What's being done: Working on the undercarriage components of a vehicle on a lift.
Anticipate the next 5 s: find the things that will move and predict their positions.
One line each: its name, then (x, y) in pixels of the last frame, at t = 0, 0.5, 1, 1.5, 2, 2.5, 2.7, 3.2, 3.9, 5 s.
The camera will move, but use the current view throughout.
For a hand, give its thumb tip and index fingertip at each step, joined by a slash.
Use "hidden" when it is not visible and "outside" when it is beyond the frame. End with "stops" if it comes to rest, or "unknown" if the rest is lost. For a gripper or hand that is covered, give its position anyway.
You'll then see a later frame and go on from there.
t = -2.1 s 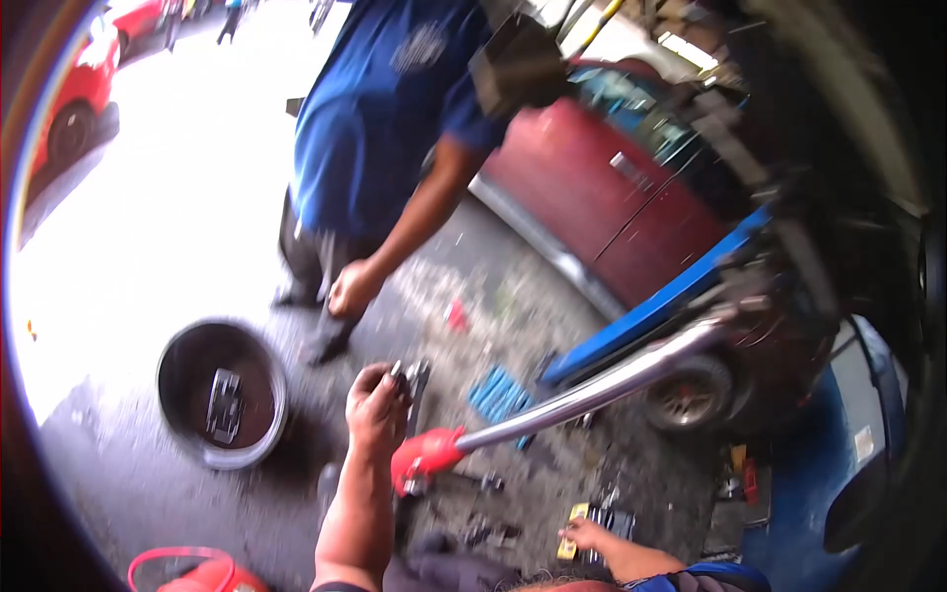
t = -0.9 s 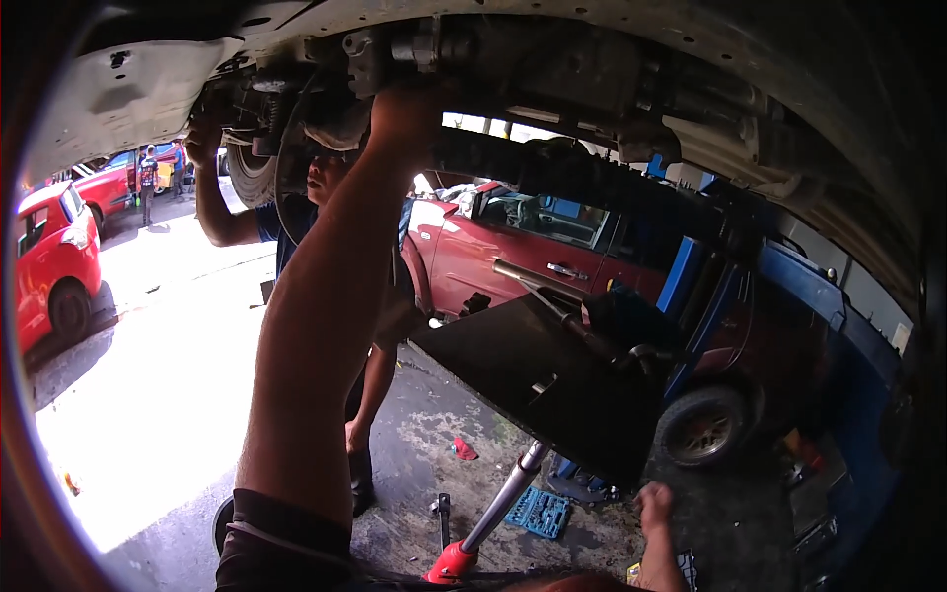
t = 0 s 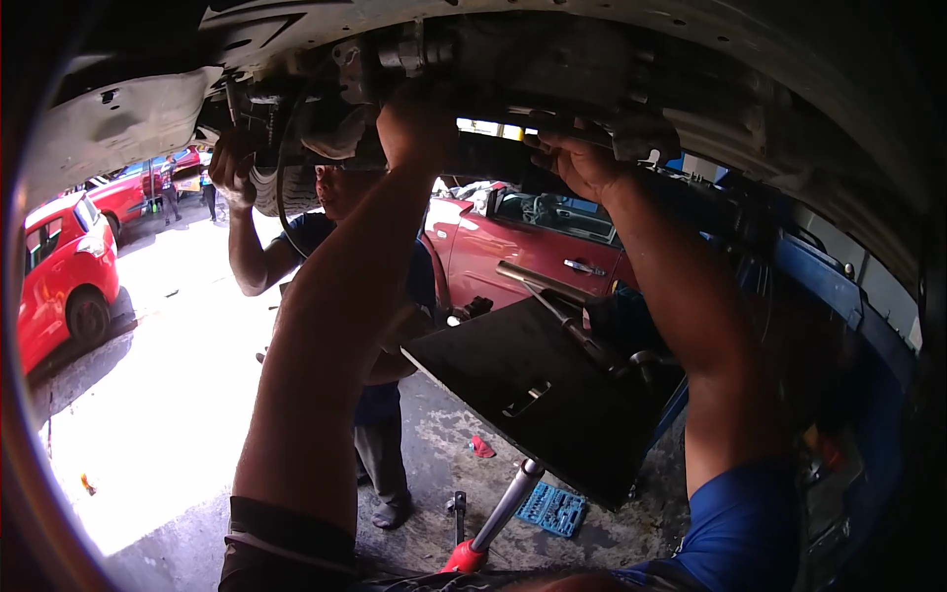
left hand: (441, 105)/(447, 81) (485, 129)/(446, 98) (448, 84)/(458, 75) (447, 72)/(460, 66) (450, 71)/(464, 64) (466, 82)/(483, 71) (437, 69)/(459, 53) (434, 75)/(454, 57) (427, 74)/(456, 54) (422, 62)/(454, 46)
right hand: (540, 136)/(535, 120) (536, 124)/(521, 107) (525, 124)/(511, 104) (535, 119)/(521, 103) (510, 193)/(516, 187) (471, 93)/(466, 71) (476, 102)/(473, 91) (462, 120)/(469, 105) (474, 76)/(464, 69) (465, 79)/(470, 72)

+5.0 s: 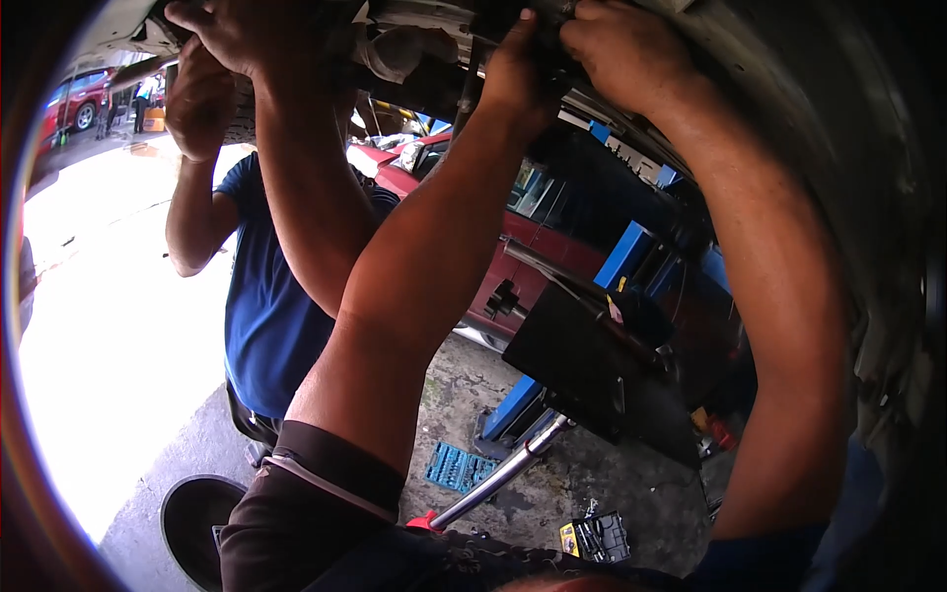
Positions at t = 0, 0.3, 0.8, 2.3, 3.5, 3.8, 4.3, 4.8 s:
left hand: (526, 7)/(565, 8) (526, 11)/(563, 10) (522, 16)/(557, 11) (557, 38)/(563, 41) (523, 25)/(525, 29) (524, 23)/(540, 30) (527, 23)/(545, 27) (542, 67)/(541, 32)
right hand: (586, 53)/(587, 48) (590, 51)/(581, 48) (584, 50)/(583, 45) (612, 176)/(618, 156) (609, 93)/(603, 90) (615, 95)/(605, 90) (619, 95)/(604, 86) (634, 118)/(609, 118)

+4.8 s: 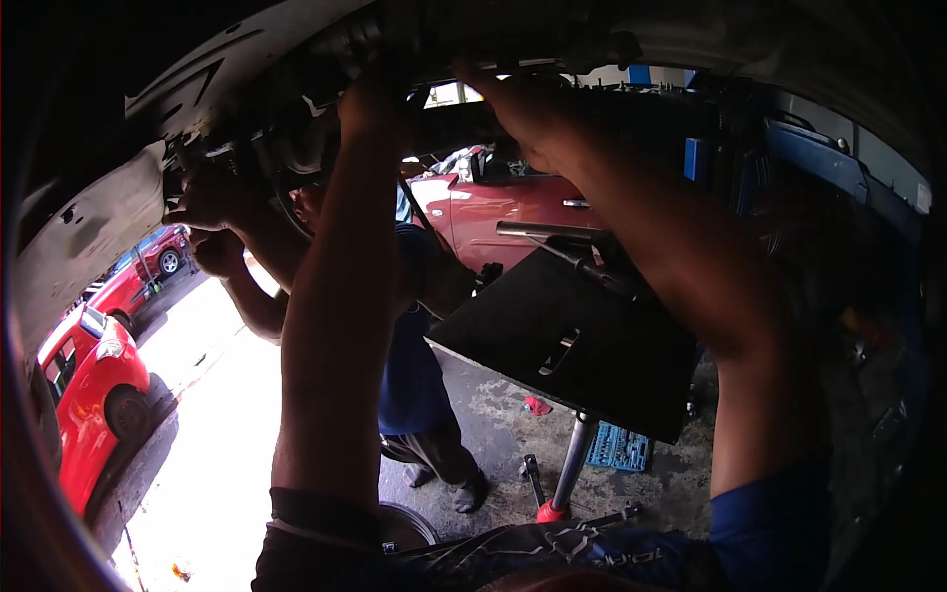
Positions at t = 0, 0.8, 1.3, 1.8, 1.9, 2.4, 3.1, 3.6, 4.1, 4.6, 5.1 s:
left hand: (423, 77)/(407, 49) (385, 71)/(405, 54) (415, 65)/(424, 48) (385, 62)/(416, 55) (383, 63)/(410, 55) (379, 65)/(411, 60) (391, 63)/(410, 47) (392, 68)/(410, 48) (407, 59)/(415, 48) (440, 76)/(432, 55) (402, 53)/(418, 47)
right hand: (472, 75)/(473, 86) (534, 35)/outside (553, 20)/outside (559, 28)/outside (559, 24)/outside (563, 30)/outside (563, 31)/outside (562, 37)/outside (567, 42)/outside (554, 33)/outside (416, 64)/(412, 51)

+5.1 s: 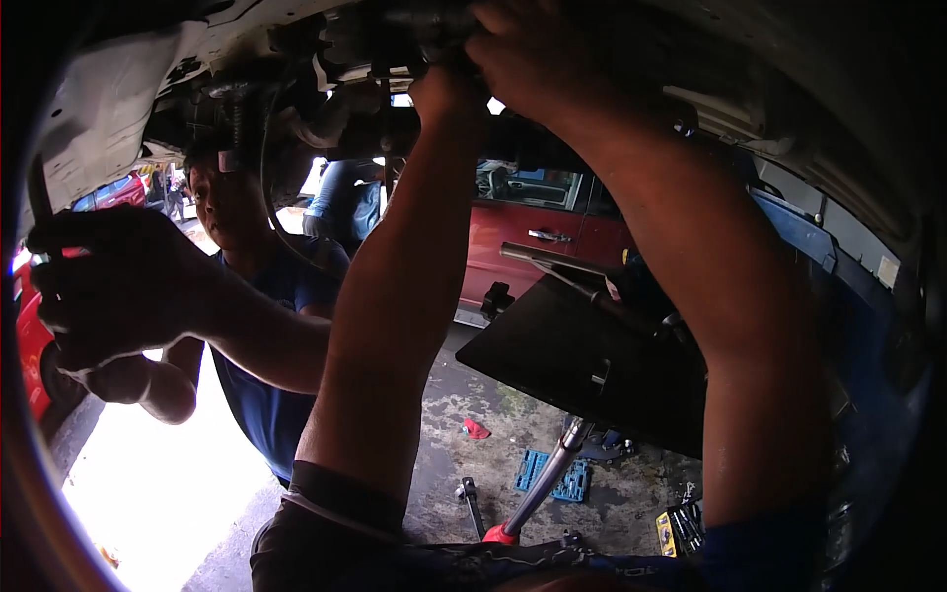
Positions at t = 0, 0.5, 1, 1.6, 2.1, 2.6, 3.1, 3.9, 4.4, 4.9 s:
left hand: (453, 44)/(467, 43) (465, 54)/(457, 47) (473, 68)/(456, 54) (458, 49)/(454, 39) (452, 44)/(456, 34) (455, 45)/(462, 46) (449, 49)/(447, 52) (447, 49)/(432, 48) (464, 43)/(443, 39) (452, 28)/(433, 26)
right hand: (484, 59)/(481, 44) (433, 14)/outside (422, 8)/outside (435, 2)/outside outside (474, 106)/(482, 65) (519, 68)/(505, 79) (494, 66)/(498, 53) (505, 62)/(511, 34) (508, 58)/(514, 32)

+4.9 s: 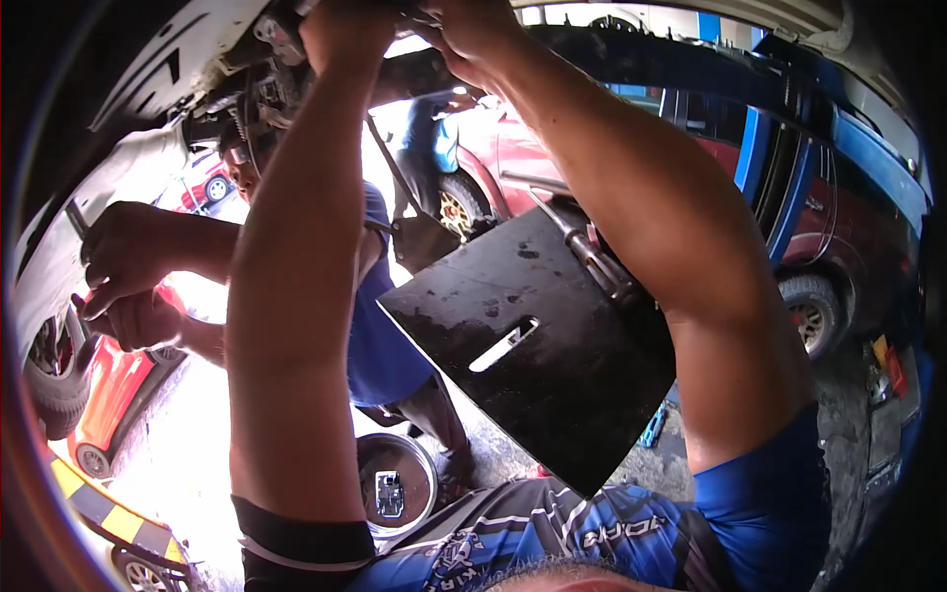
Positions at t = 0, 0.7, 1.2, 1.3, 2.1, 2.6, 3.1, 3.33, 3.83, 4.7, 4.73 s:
dark metal bolt: hidden hidden hidden hidden hidden (637, 27) (555, 126) hidden hidden hidden hidden
left hand: outside (384, 23)/(388, 5) (418, 59)/(415, 33) (415, 59)/(403, 34) (390, 53)/(363, 19) (393, 61)/(380, 24) (384, 44)/(374, 21) (369, 43)/(364, 9) (371, 41)/(371, 26) (367, 52)/(365, 36) (367, 51)/(366, 36)
right hand: outside (416, 13)/outside (410, 23)/(407, 12) (395, 31)/(400, 35) (635, 28)/(635, 24) (631, 32)/(637, 36) (547, 116)/(533, 102) (381, 66)/(379, 53) (360, 33)/(361, 29) (337, 32)/(342, 27) (335, 33)/(340, 28)

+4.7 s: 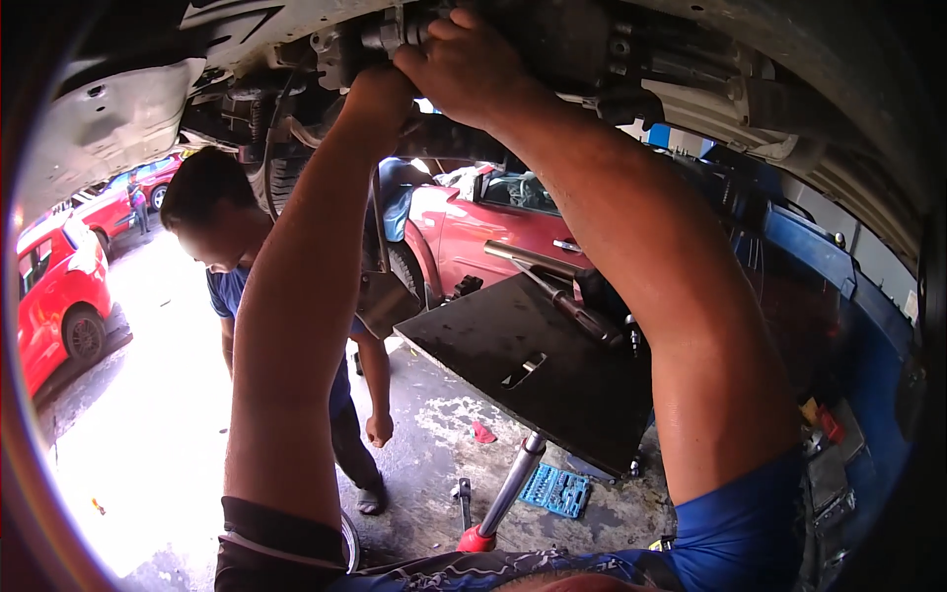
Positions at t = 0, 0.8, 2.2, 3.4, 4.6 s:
left hand: (422, 97)/(423, 84) (419, 68)/(418, 64) (431, 64)/(428, 64) (436, 67)/(431, 58) (418, 67)/(415, 60)
right hand: (421, 71)/(426, 68) (543, 161)/(554, 134) (557, 114)/(548, 112) (553, 108)/(546, 107) (522, 102)/(511, 96)

